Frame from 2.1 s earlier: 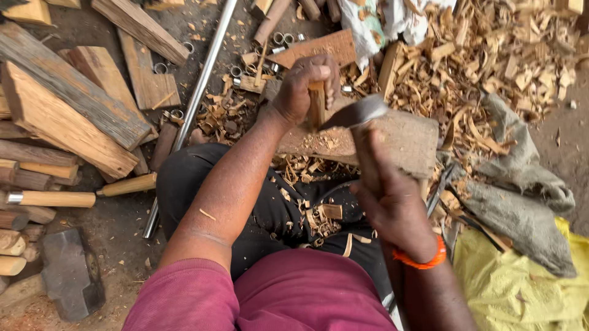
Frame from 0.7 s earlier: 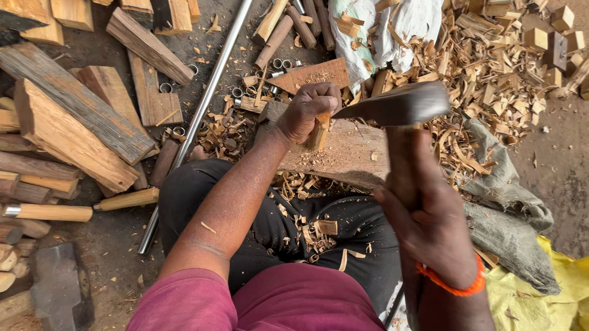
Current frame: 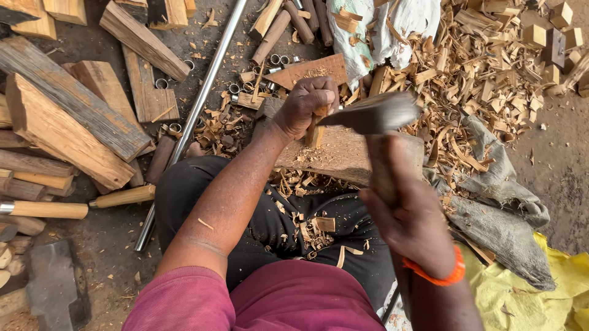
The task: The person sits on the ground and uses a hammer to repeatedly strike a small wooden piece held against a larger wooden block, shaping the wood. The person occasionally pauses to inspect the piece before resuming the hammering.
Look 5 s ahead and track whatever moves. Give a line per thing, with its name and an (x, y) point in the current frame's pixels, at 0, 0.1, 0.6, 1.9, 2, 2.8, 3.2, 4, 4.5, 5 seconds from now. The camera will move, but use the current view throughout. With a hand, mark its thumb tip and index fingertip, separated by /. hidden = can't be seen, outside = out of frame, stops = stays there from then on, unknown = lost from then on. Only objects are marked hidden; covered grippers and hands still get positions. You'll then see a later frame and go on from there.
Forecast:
adze-like hammer with wooden handle: (379, 145) (355, 146) (343, 152) (365, 161) (361, 158) (389, 148) (407, 146) (372, 144) (376, 156) (361, 158)
small wooden peg: (316, 129) (315, 125) (315, 123) (315, 120) (318, 122) (324, 132) (324, 125) (325, 121) (315, 126) (309, 124)
left hand: (330, 95)/(323, 105) (329, 95)/(323, 105) (325, 92)/(321, 102) (320, 77)/(324, 97) (326, 86)/(327, 102) (340, 101)/(333, 109) (336, 97)/(332, 106) (334, 89)/(330, 99) (325, 90)/(320, 101) (314, 75)/(316, 102)
right hand: (363, 194)/(389, 136) (353, 192)/(372, 134) (345, 195)/(355, 143) (357, 198)/(376, 151) (357, 199)/(375, 150) (376, 196)/(403, 139) (384, 192)/(421, 136) (374, 200)/(391, 141) (366, 208)/(390, 150) (355, 204)/(375, 149)

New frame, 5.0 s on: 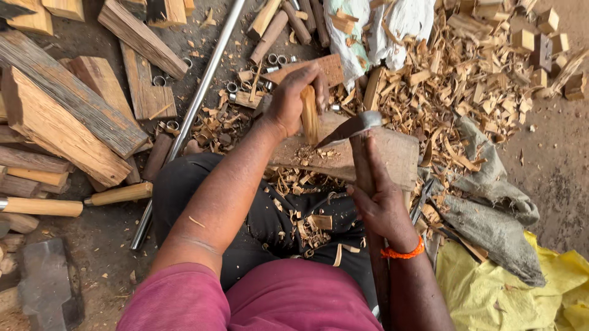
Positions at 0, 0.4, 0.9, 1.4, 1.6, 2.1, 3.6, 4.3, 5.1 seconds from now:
adze-like hammer with wooden handle: (358, 148) (411, 128) (388, 135) (364, 133) (362, 133) (365, 140) (367, 147) (369, 158) (407, 144)
small wooden peg: (310, 116) (320, 116) (319, 121) (318, 116) (316, 117) (315, 117) (316, 109) (317, 117) (331, 118)
left hand: (316, 70)/(317, 95) (338, 83)/(330, 97) (340, 89)/(332, 101) (335, 82)/(328, 97) (332, 85)/(326, 99) (330, 82)/(326, 94) (316, 60)/(320, 85) (311, 66)/(324, 94) (349, 87)/(343, 103)
right hand: (352, 191)/(371, 139) (383, 176)/(422, 110) (372, 181)/(398, 119) (358, 179)/(376, 123) (360, 181)/(377, 123) (361, 186)/(381, 132) (360, 184)/(380, 138) (355, 195)/(384, 150) (389, 191)/(422, 137)

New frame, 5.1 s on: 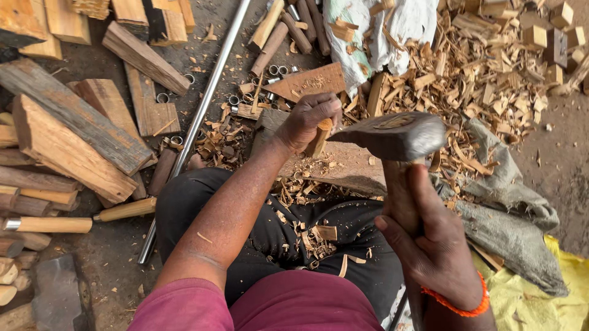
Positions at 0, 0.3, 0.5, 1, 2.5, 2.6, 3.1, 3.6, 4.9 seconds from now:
adze-like hammer with wooden handle: (397, 172) (366, 155) (412, 161) (417, 179) (376, 166) (345, 159) (342, 164) (350, 164) (351, 175)
small wooden peg: (318, 138) (320, 134) (322, 137) (318, 138) (319, 131) (319, 128) (319, 128) (316, 130) (308, 132)
left hand: (336, 105)/(331, 122) (338, 107)/(333, 121) (339, 105)/(333, 120) (333, 103)/(328, 120) (328, 97)/(325, 109) (329, 98)/(327, 109) (325, 95)/(323, 106) (317, 89)/(321, 106) (307, 82)/(313, 112)
right hand: (379, 224)/(412, 166) (363, 207)/(386, 149) (381, 211)/(421, 147) (379, 222)/(427, 165) (359, 209)/(383, 158) (348, 205)/(365, 154) (344, 207)/(360, 156) (347, 208)/(365, 156) (342, 212)/(362, 166)

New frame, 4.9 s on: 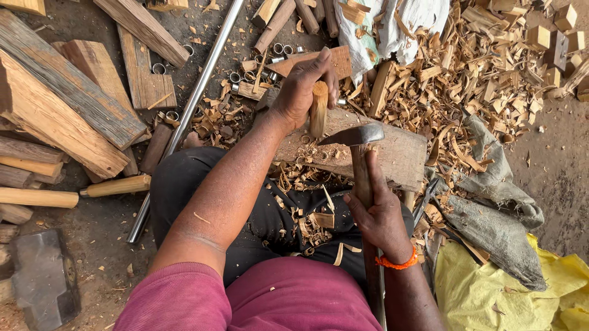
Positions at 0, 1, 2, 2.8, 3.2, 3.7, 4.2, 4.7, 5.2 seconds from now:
adze-like hammer with wooden handle: (360, 159) (411, 145) (364, 147) (385, 153) (372, 153) (369, 154) (379, 153) (381, 141) (388, 143)
small wooden peg: (318, 110) (327, 116) (325, 111) (326, 111) (323, 113) (330, 116) (330, 125) (333, 120) (333, 121)
left hand: (323, 55)/(326, 90) (346, 70)/(338, 100) (343, 67)/(337, 95) (335, 61)/(329, 88) (333, 57)/(327, 84) (340, 60)/(335, 87) (348, 77)/(342, 106) (357, 81)/(347, 105) (358, 81)/(348, 105)
right hand: (347, 197)/(373, 150) (377, 196)/(410, 140) (360, 195)/(385, 141) (368, 197)/(396, 144) (365, 197)/(387, 148) (361, 197)/(382, 146) (373, 202)/(399, 149) (378, 193)/(407, 135) (379, 194)/(409, 137)

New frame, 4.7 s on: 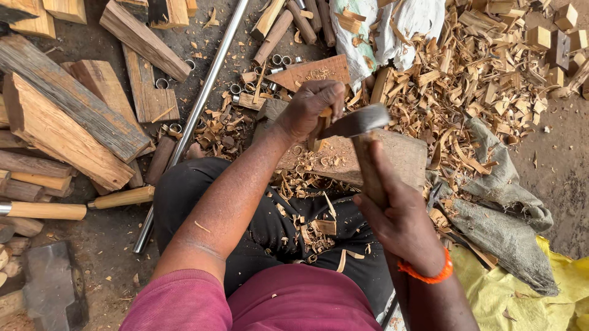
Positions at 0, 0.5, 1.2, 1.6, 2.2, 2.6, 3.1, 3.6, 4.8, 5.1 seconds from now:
adze-like hammer with wooden handle: (363, 148) (370, 150) (397, 159) (413, 164) (365, 162) (388, 173) (383, 168) (392, 164) (385, 157) (350, 163)
small wooden peg: (319, 128) (320, 129) (320, 131) (320, 130) (321, 128) (318, 131) (324, 134) (327, 137) (331, 133) (329, 131)
left hand: (341, 89)/(333, 112) (341, 89)/(334, 113) (343, 92)/(335, 113) (339, 88)/(331, 112) (339, 87)/(332, 110) (337, 86)/(329, 110) (343, 98)/(335, 112) (353, 102)/(344, 117) (348, 96)/(340, 111) (345, 93)/(339, 111)
right hand: (363, 200)/(386, 141) (364, 201)/(389, 143) (366, 205)/(402, 145) (382, 211)/(424, 155) (357, 208)/(378, 154) (364, 214)/(389, 163) (366, 212)/(392, 161) (370, 206)/(400, 149) (377, 205)/(407, 152) (355, 205)/(371, 155)

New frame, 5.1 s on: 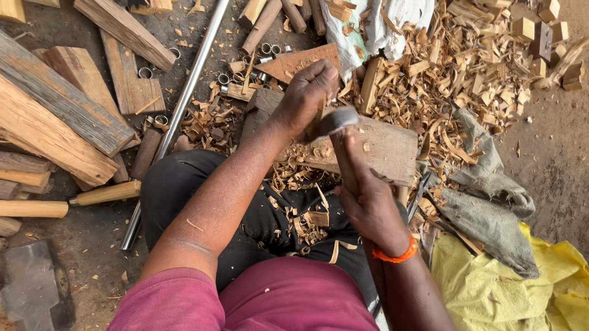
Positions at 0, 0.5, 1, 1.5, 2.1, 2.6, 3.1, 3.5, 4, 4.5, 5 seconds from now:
adze-like hammer with wooden handle: (340, 143) (353, 141) (354, 147) (357, 147) (389, 151) (381, 156) (362, 153) (380, 151) (360, 154) (351, 157) (404, 160)
small wooden peg: (318, 113) (322, 111) (316, 120) (313, 121) (312, 122) (317, 119) (314, 121) (318, 122) (310, 119) (310, 121) (330, 125)
left hand: (334, 72)/(328, 92) (337, 76)/(332, 96) (335, 80)/(331, 100) (332, 78)/(323, 102) (326, 77)/(318, 101) (331, 73)/(323, 94) (328, 74)/(319, 99) (335, 77)/(321, 91) (305, 61)/(312, 87) (312, 66)/(311, 92) (329, 134)/(317, 120)
right hand: (345, 187)/(361, 134) (360, 186)/(382, 132) (353, 192)/(369, 138) (356, 195)/(373, 144) (369, 203)/(397, 152) (366, 202)/(392, 151) (352, 199)/(372, 146) (363, 197)/(385, 145) (358, 199)/(377, 150) (350, 200)/(366, 149) (385, 199)/(419, 158)

